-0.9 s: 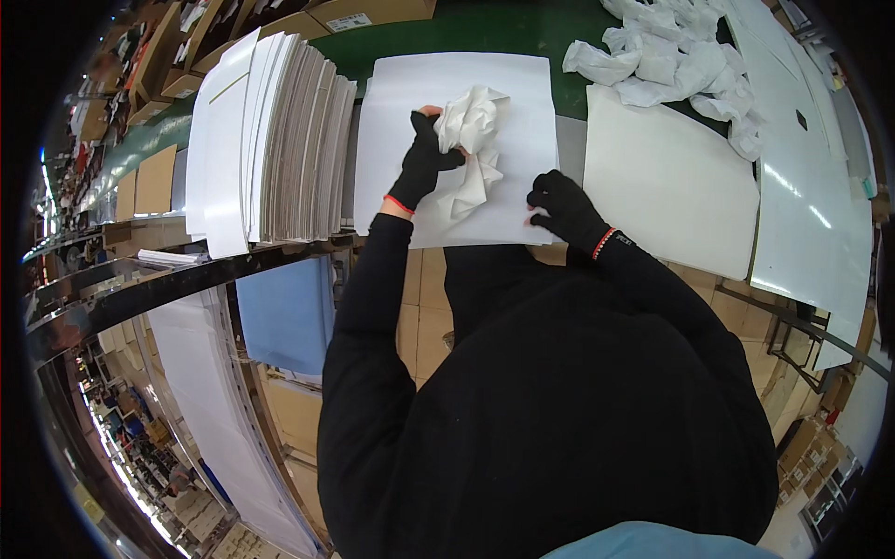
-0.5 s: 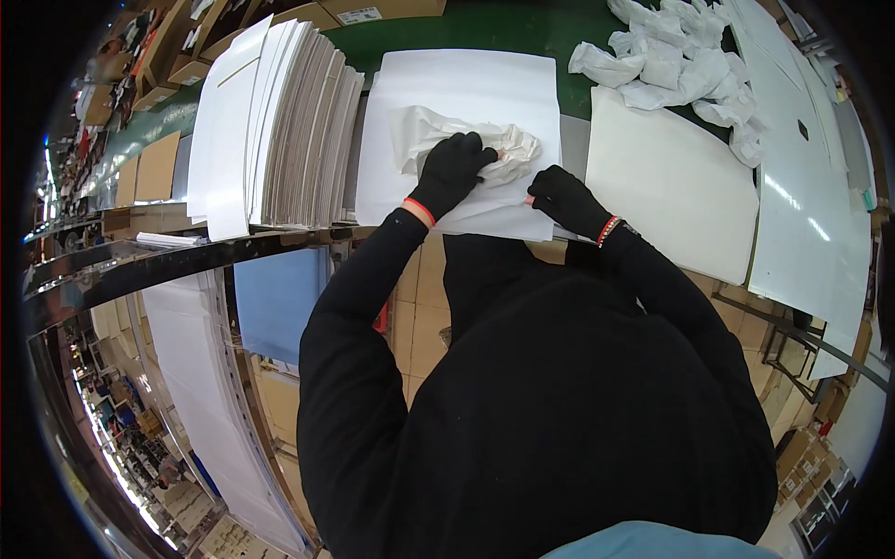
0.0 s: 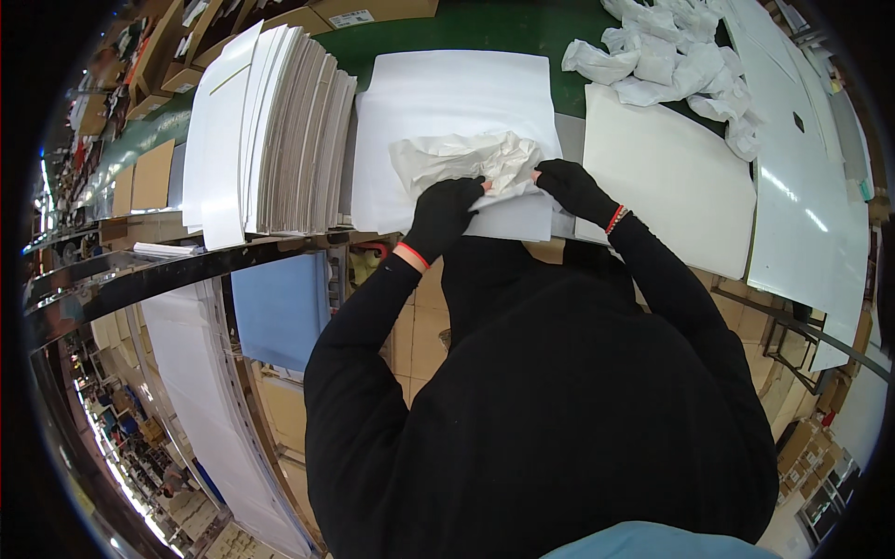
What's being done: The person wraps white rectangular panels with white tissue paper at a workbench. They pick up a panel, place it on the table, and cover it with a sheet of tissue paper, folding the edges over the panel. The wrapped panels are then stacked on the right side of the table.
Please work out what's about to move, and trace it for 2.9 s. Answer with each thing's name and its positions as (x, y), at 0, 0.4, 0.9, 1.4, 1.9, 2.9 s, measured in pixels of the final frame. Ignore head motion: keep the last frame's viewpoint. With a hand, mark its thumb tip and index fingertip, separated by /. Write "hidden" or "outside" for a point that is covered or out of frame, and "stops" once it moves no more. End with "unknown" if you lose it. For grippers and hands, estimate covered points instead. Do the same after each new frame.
crumpled off-white paper wad: (463, 159) (459, 191) (459, 175) hidden hidden hidden
white tissue paper sheet: (459, 129) (460, 131) (456, 134) (457, 149) (458, 156) (510, 149)
left hand: (472, 213)/(486, 182) (478, 168)/(474, 176) (481, 211)/(473, 168) (461, 183)/(449, 169) (477, 180)/(466, 150) (504, 148)/(478, 72)
right hand: (534, 177)/(537, 174) (502, 226)/(492, 188) (497, 215)/(486, 165) (491, 163)/(497, 140) (485, 131)/(492, 106) (535, 200)/(528, 162)

